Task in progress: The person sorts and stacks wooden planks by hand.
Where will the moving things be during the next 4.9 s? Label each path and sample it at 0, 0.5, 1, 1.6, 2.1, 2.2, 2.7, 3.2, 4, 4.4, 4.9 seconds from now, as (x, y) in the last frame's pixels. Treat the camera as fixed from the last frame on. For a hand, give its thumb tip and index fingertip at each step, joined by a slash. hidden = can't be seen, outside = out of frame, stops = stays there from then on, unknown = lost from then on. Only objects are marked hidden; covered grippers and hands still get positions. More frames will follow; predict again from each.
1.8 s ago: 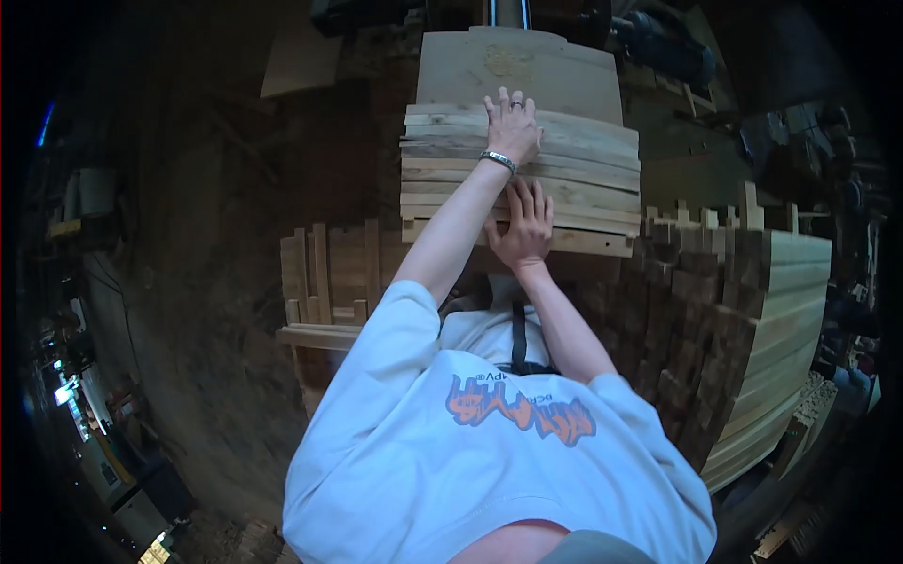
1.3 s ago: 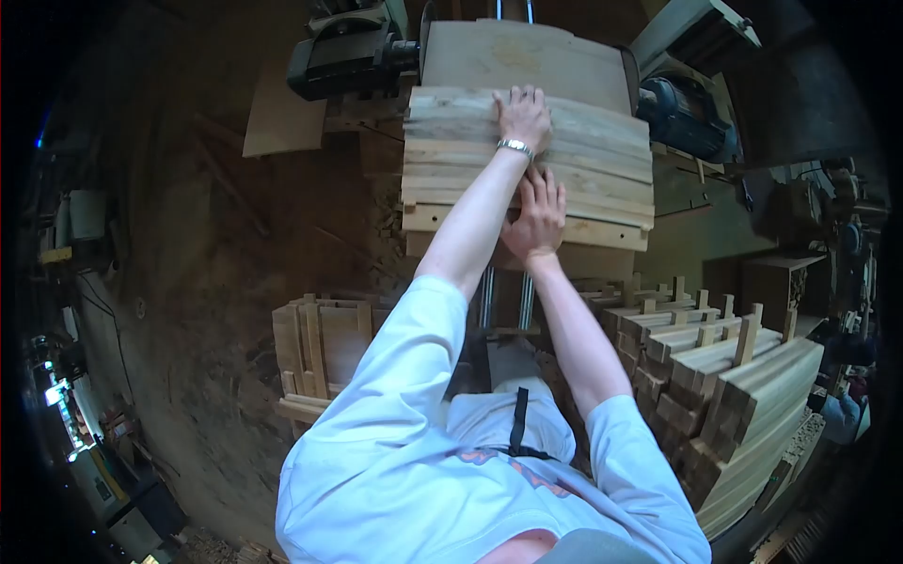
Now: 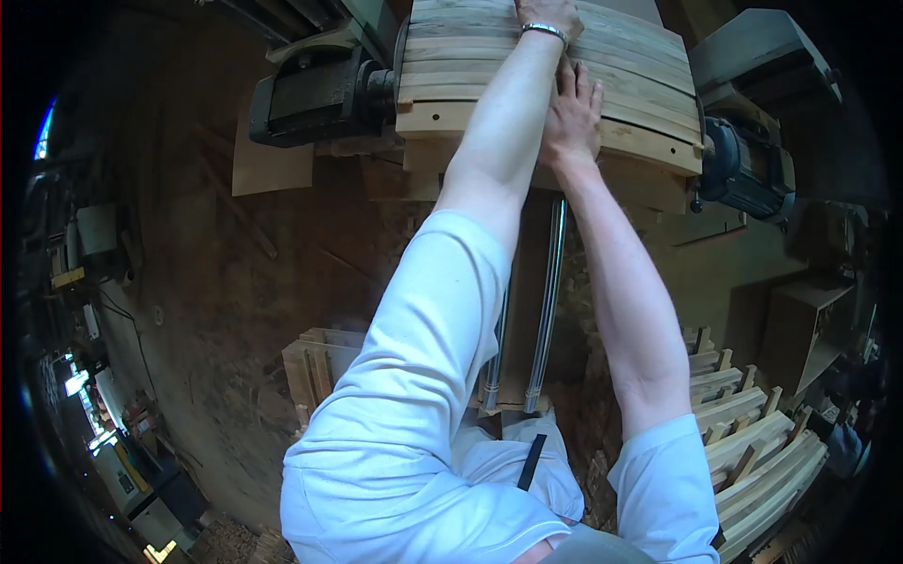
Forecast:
wooden sliding saw table: (607, 134) (558, 151) (513, 360) stops
bundle of curved wooden slats: (550, 31) (551, 203) (532, 362) (547, 380) outside outside outside outside outside outside hidden
bundle of curved wooden slats: (556, 85) (546, 301) (519, 441) (542, 425) (568, 529) (570, 562) outside outside outside outside hidden
left hand: (568, 14)/outside (577, 197)/(564, 163) (557, 412)/(569, 372) (531, 439)/(576, 402) outside outside outside outside outside outside (408, 558)/(404, 552)
right hand: (517, 104)/(545, 59) (489, 326)/(541, 281) (647, 391)/(670, 386) (530, 454)/(537, 420) (543, 554)/(596, 536) outside/(603, 562) outside outside outside outside (441, 557)/(441, 542)

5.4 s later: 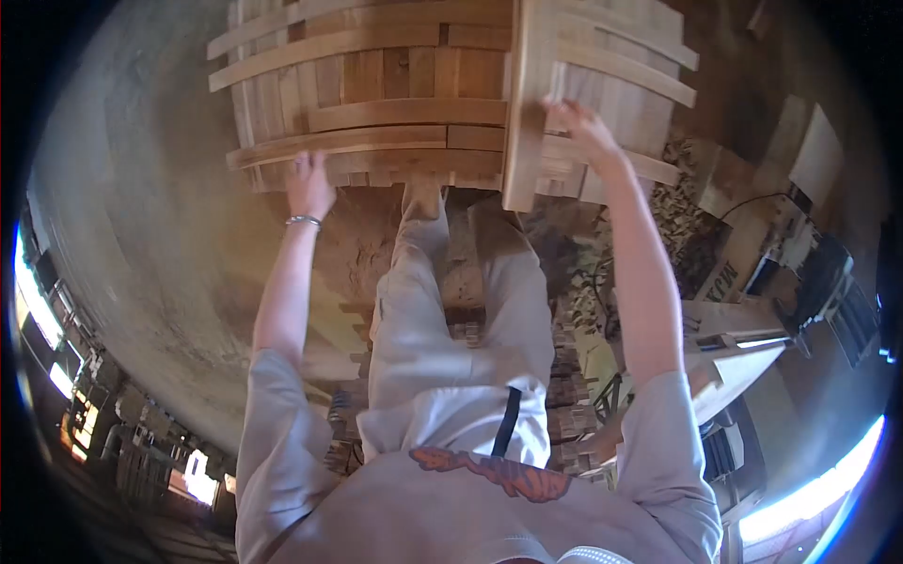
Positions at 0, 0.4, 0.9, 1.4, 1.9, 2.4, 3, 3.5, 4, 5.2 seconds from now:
bundle of curved wooden slats: (531, 99) (535, 107) (636, 254) hidden hidden hidden (609, 290) (603, 291) (596, 281) (733, 430)
bundle of curved wooden slats: (367, 138) (356, 142) (413, 113) (474, 89) (523, 89) (523, 89) (523, 89) (523, 89) (523, 89) (553, 112)
left hand: (324, 181)/(323, 153) (283, 166)/(291, 138) (331, 132)/(346, 104) (418, 118)/(431, 81) (535, 149)/(543, 116) (546, 159)/(551, 141) (492, 128)/(505, 119) (432, 180)/(438, 159) (376, 60)/(377, 41) (496, 157)/(513, 79)
right hand: (546, 104)/(559, 106) (558, 106)/(553, 107) (596, 345)/(592, 331) unknown

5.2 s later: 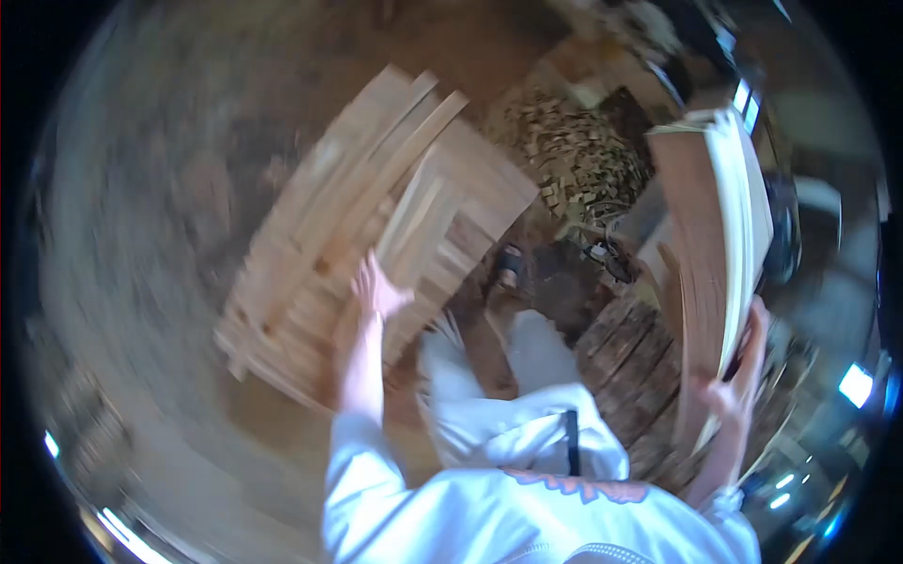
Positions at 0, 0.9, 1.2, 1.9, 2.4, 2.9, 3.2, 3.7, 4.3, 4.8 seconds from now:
wooden sliding saw table: (730, 223) (730, 223) (730, 223) (730, 223) (730, 223) (730, 223) (730, 223) (730, 223) (740, 205) (758, 139)
bundle of curved wooden slats: (713, 268) (717, 290) (717, 284) (704, 282) (698, 286) (698, 286) (700, 280) (705, 278) (732, 279) (771, 182)
bundle of curved wooden slats: (402, 240) (768, 248) (737, 251) (721, 247) (736, 248) (735, 250) (742, 250) (742, 250) (735, 236) (760, 155)
left hand: (410, 294)/(367, 251) (763, 270)/(788, 230) (736, 273)/(756, 246) (692, 183)/(670, 185) (729, 144)/(708, 129) (701, 144)/(679, 147) (691, 190)/(675, 194) (683, 209)/(664, 201) (745, 239)/(752, 215) (772, 153)/(771, 138)
right hand: (701, 373)/(747, 295) (744, 321)/(759, 298) (753, 347)/(749, 346) (738, 328)/(722, 319) (764, 304)/(752, 293) (756, 306)/(742, 298) (735, 326)/(721, 325) (731, 335)/(713, 330) (725, 279)/(736, 275) (764, 175)/(772, 176)

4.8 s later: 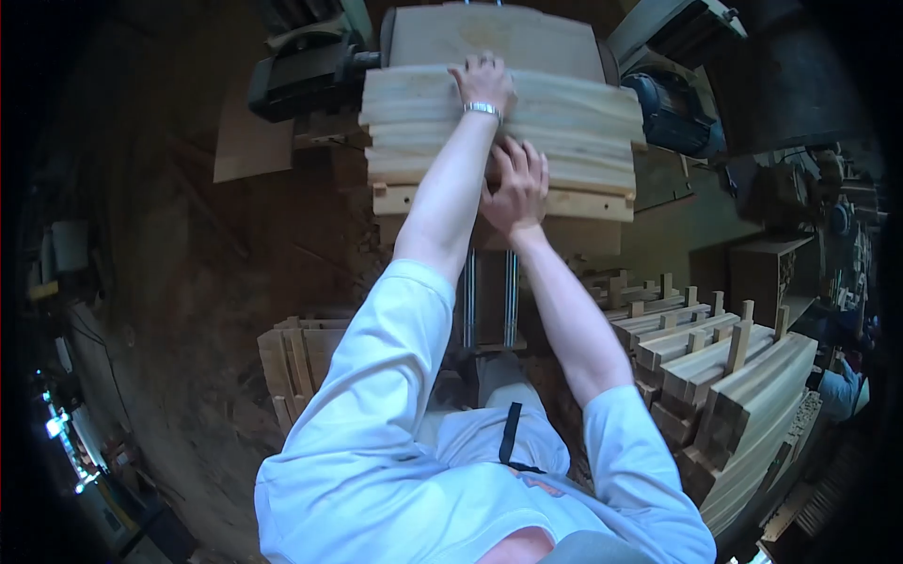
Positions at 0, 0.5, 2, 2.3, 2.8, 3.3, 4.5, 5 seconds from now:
wooden sliding saw table: (498, 70) (549, 122) (495, 257) stops
bundle of curved wooden slats: (501, 158) (495, 83) (503, 348) (517, 356) (544, 321) (611, 553) outside outside
bundle of curved wooden slats: (501, 102) (491, 45) (504, 283) (512, 272) (524, 357) outside outside outside
left hand: (508, 80)/(492, 63) (499, 25)/(492, 7) (526, 310)/(525, 259) (507, 305)/(528, 239) (493, 422)/(496, 347) outside outside outside/(693, 555)
right hand: (476, 174)/(497, 148) (478, 95)/(494, 71) (616, 268)/(632, 275) (555, 313)/(595, 280) (524, 359)/(518, 302) outside/(626, 523) outside outside/(669, 553)

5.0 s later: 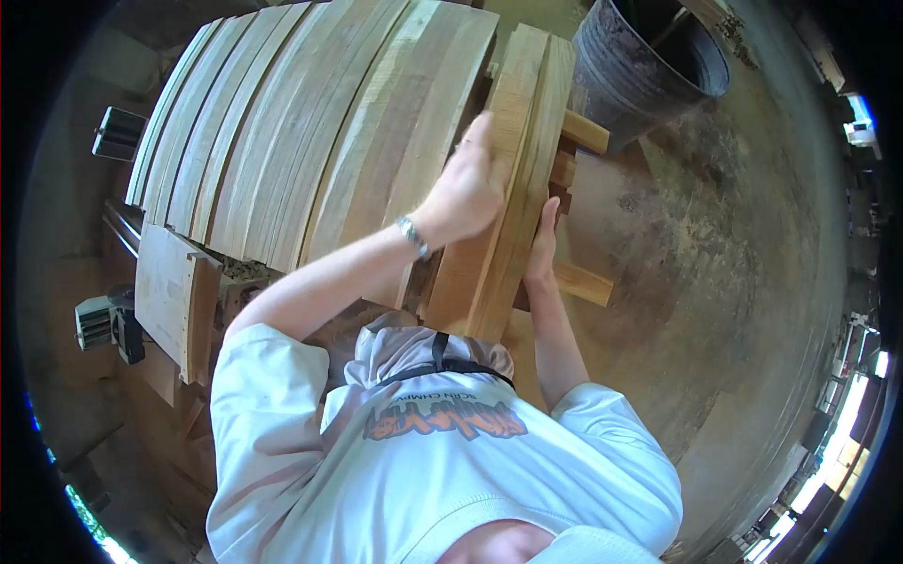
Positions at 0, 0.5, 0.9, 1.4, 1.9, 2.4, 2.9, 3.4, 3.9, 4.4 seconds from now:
bundle of curved wooden slats: (487, 183) (347, 238) hidden hidden hidden hidden hidden hidden hidden hidden
bundle of curved wooden slats: hidden hidden (326, 478) (326, 478) (356, 473) (374, 475) (352, 459) (340, 485) (334, 468) (330, 458)
bundle of curved wooden slats: hidden hidden hidden (294, 452) (308, 450) (312, 443) (307, 426) (309, 425) (312, 445) (322, 448)
left hand: (501, 160)/(484, 121) (352, 320)/(326, 267) (277, 427)/(268, 418) (362, 467)/(361, 469) (364, 461)/(358, 462) (418, 484)/(409, 489) (372, 453)/(365, 458) (366, 488)/(360, 493) (349, 462)/(341, 473) (339, 451)/(338, 461)
right hand: (554, 193)/(512, 174) (567, 203)/(555, 165) (205, 417)/(201, 397) (282, 424)/(279, 427) (291, 426)/(292, 434) (287, 421)/(287, 439) (289, 402)/(288, 415) (292, 399)/(287, 408) (293, 426)/(295, 437) (327, 439)/(326, 449)

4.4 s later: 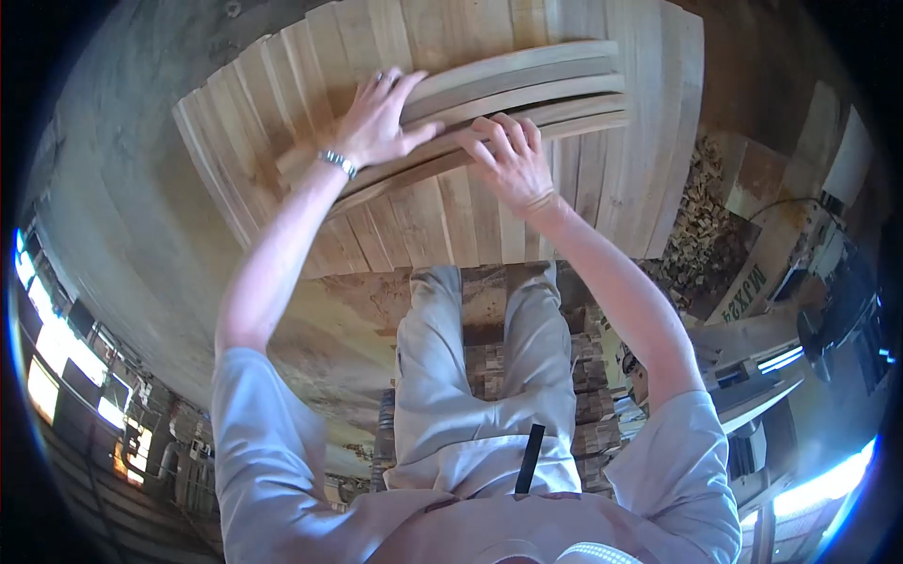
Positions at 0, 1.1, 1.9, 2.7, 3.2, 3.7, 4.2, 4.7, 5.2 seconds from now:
wooden sliding saw table: (751, 402) (751, 402) (751, 402) (751, 402) (751, 402) (751, 402) (731, 438) (776, 412) (778, 387)
bundle of curved wooden slats: (444, 92) (514, 314) (731, 512) (704, 434) (707, 415) (706, 416) (710, 416) (762, 393) (789, 374)
bundle of curved wooden slats: (487, 141) (810, 295) (697, 466) (678, 467) (683, 465) (680, 463) (685, 484) (749, 458) (778, 441)
left hand: (432, 132)/(419, 69) (456, 417)/(415, 294) (673, 563)/(737, 535) (753, 443)/(769, 429) (787, 399)/(775, 371) (764, 420)/(758, 384) (713, 447)/(729, 441) (765, 420)/(774, 412) (791, 396)/(798, 391)
right hand: (482, 162)/(472, 135) (815, 299)/(780, 261) (685, 467)/(717, 460) (669, 467)/(668, 449) (679, 463)/(674, 444) (658, 469)/(653, 452) (682, 470)/(691, 469) (748, 436)/(750, 437) (777, 414)/(778, 417)

